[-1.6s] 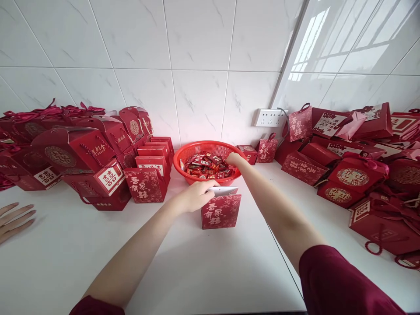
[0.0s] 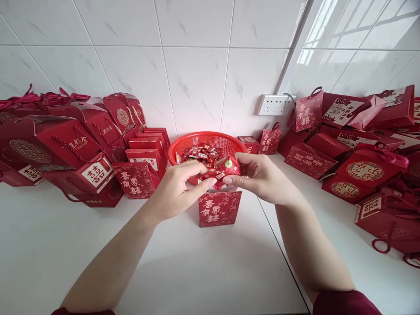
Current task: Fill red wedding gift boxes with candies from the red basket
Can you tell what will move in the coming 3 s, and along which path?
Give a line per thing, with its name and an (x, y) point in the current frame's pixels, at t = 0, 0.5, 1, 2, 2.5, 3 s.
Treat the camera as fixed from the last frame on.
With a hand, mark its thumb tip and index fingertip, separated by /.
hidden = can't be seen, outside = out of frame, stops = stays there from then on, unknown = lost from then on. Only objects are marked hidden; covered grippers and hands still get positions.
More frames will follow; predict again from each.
red candy packet with green mark: (220, 171) (219, 177) (233, 200) (217, 164) (228, 168) (223, 178)
left hand: (214, 179)/(209, 185) (205, 172)/(201, 187) (218, 190)/(216, 196) (215, 172)/(214, 163) (208, 177)/(213, 179) (215, 203)/(218, 198)
right hand: (226, 184)/(222, 175) (229, 183)/(217, 184) (235, 197)/(230, 207) (215, 184)/(215, 170) (228, 176)/(231, 167) (228, 183)/(228, 177)

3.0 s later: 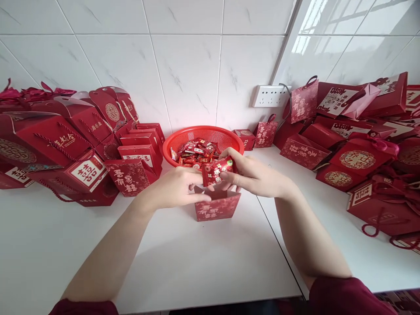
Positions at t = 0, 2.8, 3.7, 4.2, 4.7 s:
red candy packet with green mark: (217, 171) (211, 208) stops
pastel and orange snack packet: hidden hidden hidden (195, 142) (210, 165)
left hand: (209, 197)/(213, 192) (202, 218)/(200, 207) (184, 147)/(176, 147) (181, 140)/(179, 141) (206, 162)/(200, 167)

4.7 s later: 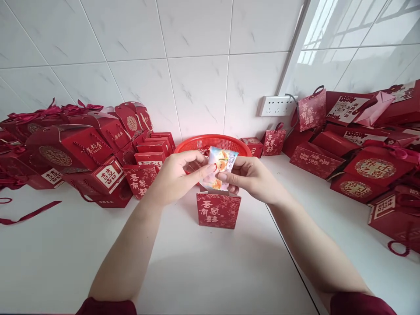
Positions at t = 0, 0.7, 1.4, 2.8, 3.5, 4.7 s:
red floral gift box: (218, 210) (218, 210) (218, 210) (218, 210) (221, 211) (221, 223)
pastel and orange snack packet: (219, 169) (223, 161) (212, 169) (217, 170) (219, 181) (228, 204)
left hand: (215, 166)/(210, 171) (214, 163)/(207, 168) (209, 176)/(208, 178) (216, 177)/(220, 170) (215, 212)/(214, 199) (207, 221)/(203, 230)
right hand: (218, 181)/(219, 179) (224, 170)/(226, 172) (225, 165)/(222, 157) (232, 161)/(230, 156) (240, 187)/(241, 190) (257, 207)/(245, 211)

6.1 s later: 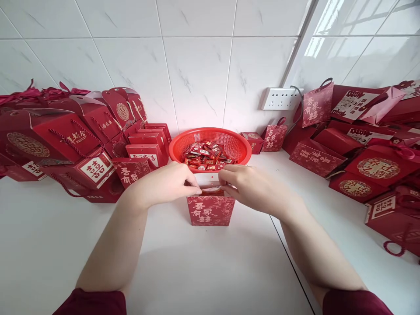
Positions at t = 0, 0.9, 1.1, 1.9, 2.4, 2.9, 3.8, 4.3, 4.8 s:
red floral gift box: (211, 208) (216, 219) (214, 218) (206, 211) (205, 216) (204, 214) (200, 208) (201, 205) (197, 203)
left hand: (198, 192)/(187, 203) (197, 214)/(188, 227) (198, 215)/(189, 228) (193, 204)/(179, 213) (193, 203)/(179, 213) (189, 202)/(181, 213) (192, 201)/(176, 207) (192, 201)/(180, 210) (192, 200)/(179, 208)
right hand: (228, 182)/(230, 189) (239, 156)/(235, 160) (230, 157)/(227, 161) (219, 167)/(221, 164) (218, 170)/(219, 167) (218, 160)/(223, 160) unknown

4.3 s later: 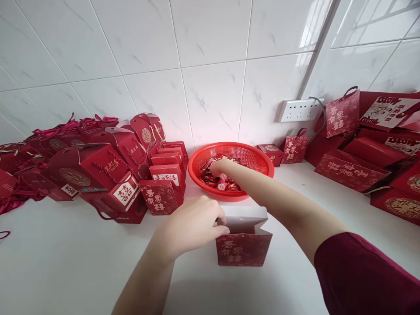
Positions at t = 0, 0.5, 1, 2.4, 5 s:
red floral gift box: (243, 242) (240, 241) (241, 241) (252, 236) (154, 218)
left hand: (226, 231)/(214, 240) (225, 228)/(213, 238) (224, 239)/(217, 236) (238, 230)/(235, 215) (148, 203)/(157, 204)

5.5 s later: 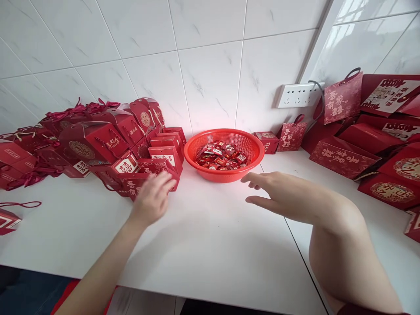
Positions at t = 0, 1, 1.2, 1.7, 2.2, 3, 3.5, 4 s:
small red cube box with gold emblem: (266, 142) (266, 142) (266, 142) (266, 142) (266, 142) (264, 138) (287, 136) (235, 180)
left hand: (166, 194)/(176, 181) (195, 200)/(191, 187) (195, 187)/(192, 175) (193, 175)/(186, 165) (197, 171)/(189, 165) (195, 172)/(187, 165) (196, 174)/(191, 168) (184, 172)/(187, 168)
right hand: (251, 198)/(244, 187) (250, 198)/(244, 188) (248, 198)/(243, 189) (287, 172)/(280, 163) unknown

